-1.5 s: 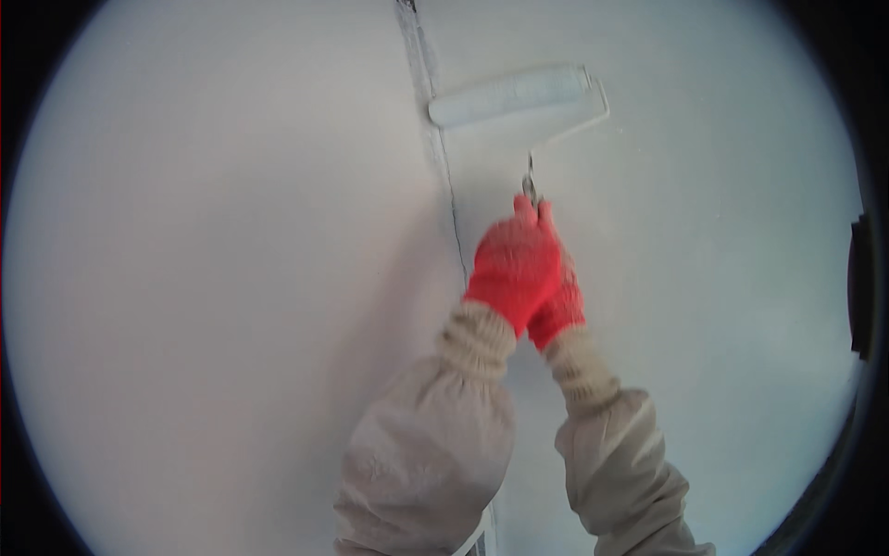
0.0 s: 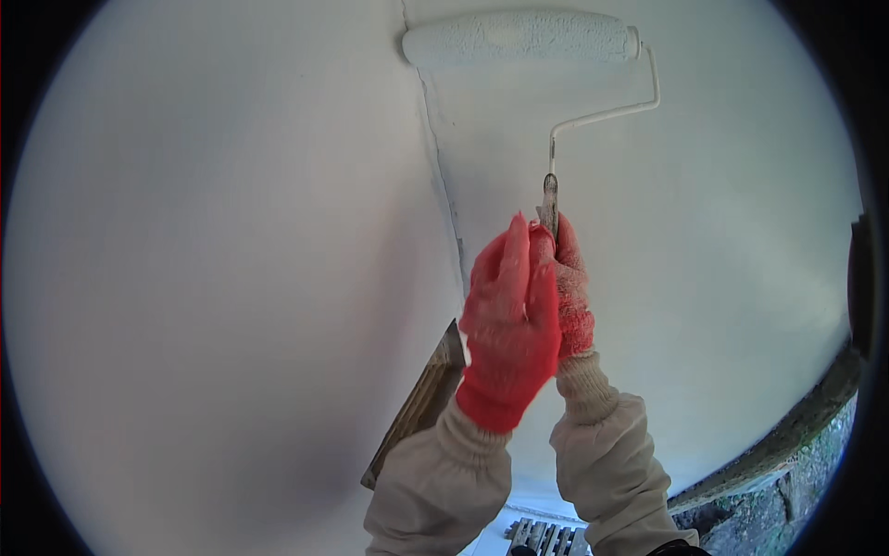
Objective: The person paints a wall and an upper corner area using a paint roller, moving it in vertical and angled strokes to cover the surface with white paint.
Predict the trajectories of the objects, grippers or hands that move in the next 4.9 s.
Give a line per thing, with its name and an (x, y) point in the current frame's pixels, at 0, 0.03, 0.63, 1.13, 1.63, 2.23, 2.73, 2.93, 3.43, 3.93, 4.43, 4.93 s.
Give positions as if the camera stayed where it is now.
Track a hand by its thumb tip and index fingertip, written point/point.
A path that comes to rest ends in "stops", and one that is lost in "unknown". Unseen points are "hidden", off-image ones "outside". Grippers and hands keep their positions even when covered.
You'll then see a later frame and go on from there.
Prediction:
white paint roller: (522, 39) (522, 51) (534, 379) (532, 375) (526, 464) (521, 466) (523, 415) (522, 379) (569, 107) (539, 342) (537, 347) (538, 391)
left hand: (546, 277)/(526, 230) (543, 303)/(523, 257) (512, 506)/(504, 484) (495, 524)/(489, 504) (493, 535)/(488, 520) (494, 529)/(491, 515) (507, 530)/(502, 509) (505, 531)/(493, 507) outside/(491, 546) outside/(491, 546) (495, 551)/(487, 526) (489, 549)/(480, 529)
right hand: (539, 244)/(541, 221) (540, 254)/(541, 232) (516, 474)/(516, 476) (514, 470)/(514, 474) (508, 516)/(507, 522) (506, 516)/(502, 523) (501, 487)/(498, 494) (505, 461)/(501, 469) (540, 286)/(535, 308) (524, 446)/(520, 456) (518, 455)/(514, 465) (520, 481)/(516, 488)

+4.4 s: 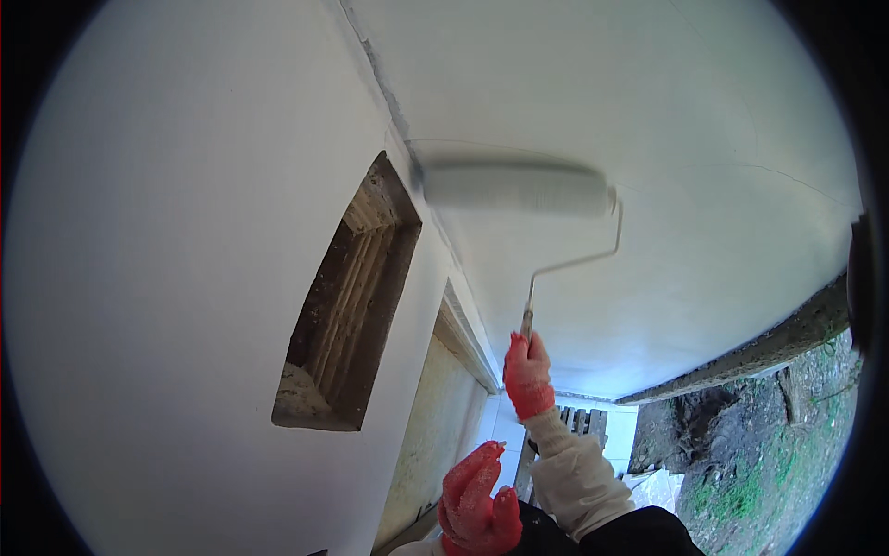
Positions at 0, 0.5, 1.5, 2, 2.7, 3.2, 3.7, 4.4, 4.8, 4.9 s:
white paint roller: (518, 189) (528, 250) (520, 328) (516, 310) (509, 245) (533, 319) (548, 358) (535, 278) outside hidden
left hand: (505, 487)/(487, 452) (498, 474)/(483, 446) (507, 436)/(495, 417) (502, 447)/(489, 425) (513, 447)/(504, 421) (519, 441)/(512, 421) (520, 440)/(513, 424) (522, 413)/(512, 391) (450, 345)/(411, 290) (373, 344)/(318, 271)
right hand: (517, 332)/(515, 346) (525, 365)/(522, 373) (512, 399)/(509, 408) (512, 390)/(510, 402) (518, 359)/(518, 367) (529, 396)/(528, 401) (532, 408)/(532, 416) (532, 383)/(528, 384) (563, 207)/(571, 169) (575, 73)/(581, 32)

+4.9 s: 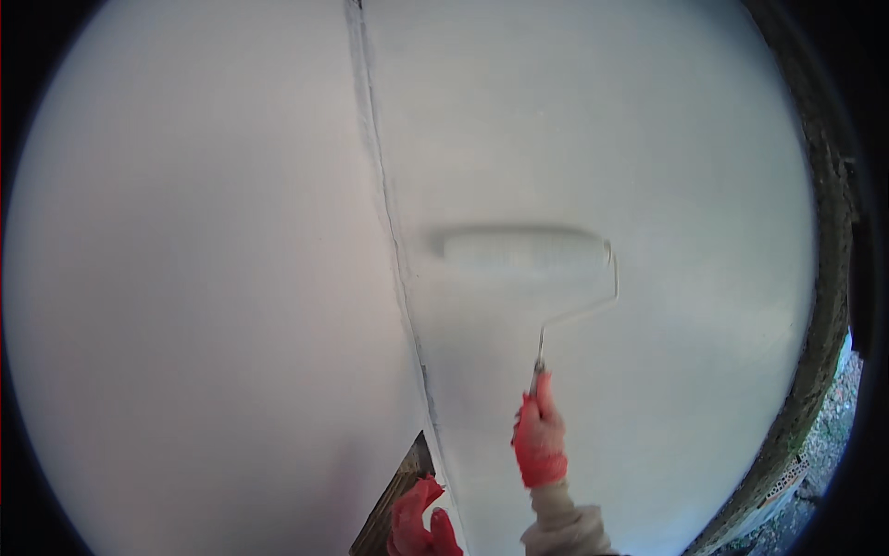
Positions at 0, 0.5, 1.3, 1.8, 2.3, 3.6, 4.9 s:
white paint roller: (526, 253) outside (522, 434) outside (515, 545) outside outside
left hand: (434, 511)/(421, 485) (423, 472)/(421, 446) outside outside outside (452, 497)/(448, 466) (457, 505)/(455, 479)
right hand: (527, 399)/(534, 372) outside (524, 536)/(537, 514) outside outside outside/(472, 18) (463, 9)/(465, 22)

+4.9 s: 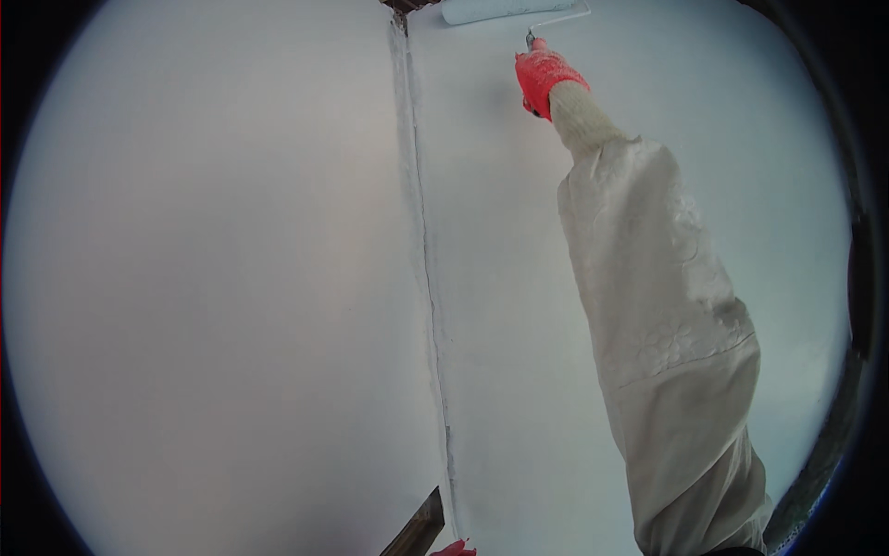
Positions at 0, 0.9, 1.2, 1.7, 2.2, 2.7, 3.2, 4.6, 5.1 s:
white paint roller: (508, 8) (522, 502) outside outside outside (505, 534) (528, 334) outside (566, 359)
left hand: outside/(463, 545) outside outside outside outside outside outside (432, 541)/(438, 521) outside
right hand: (518, 50)/(520, 65) outside outside outside outside outside (513, 477)/(538, 446) (537, 39)/(545, 32) outside/(594, 521)

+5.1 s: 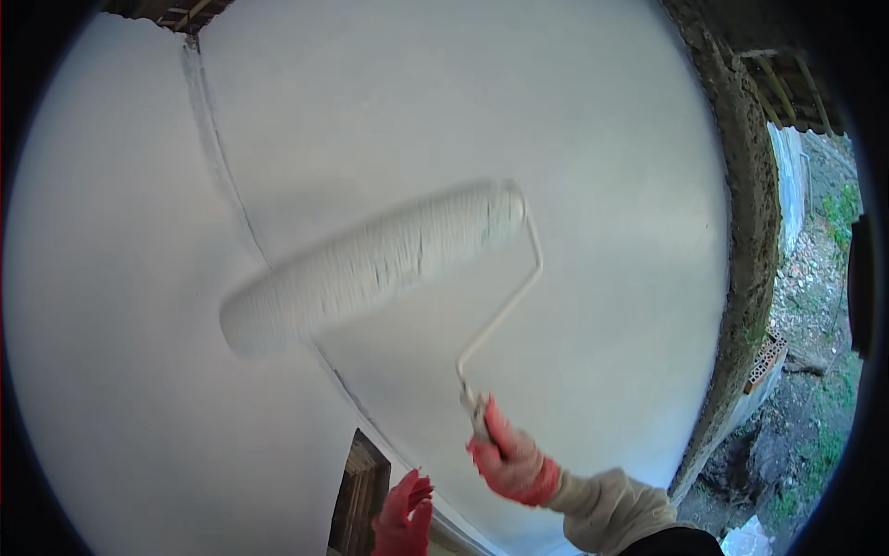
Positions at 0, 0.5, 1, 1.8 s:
white paint roller: (372, 264) (419, 489) outside outside
left hand: (426, 500)/(416, 474) (506, 537)/(517, 535) outside outside
right hand: (477, 446)/(478, 398) outside outside outside

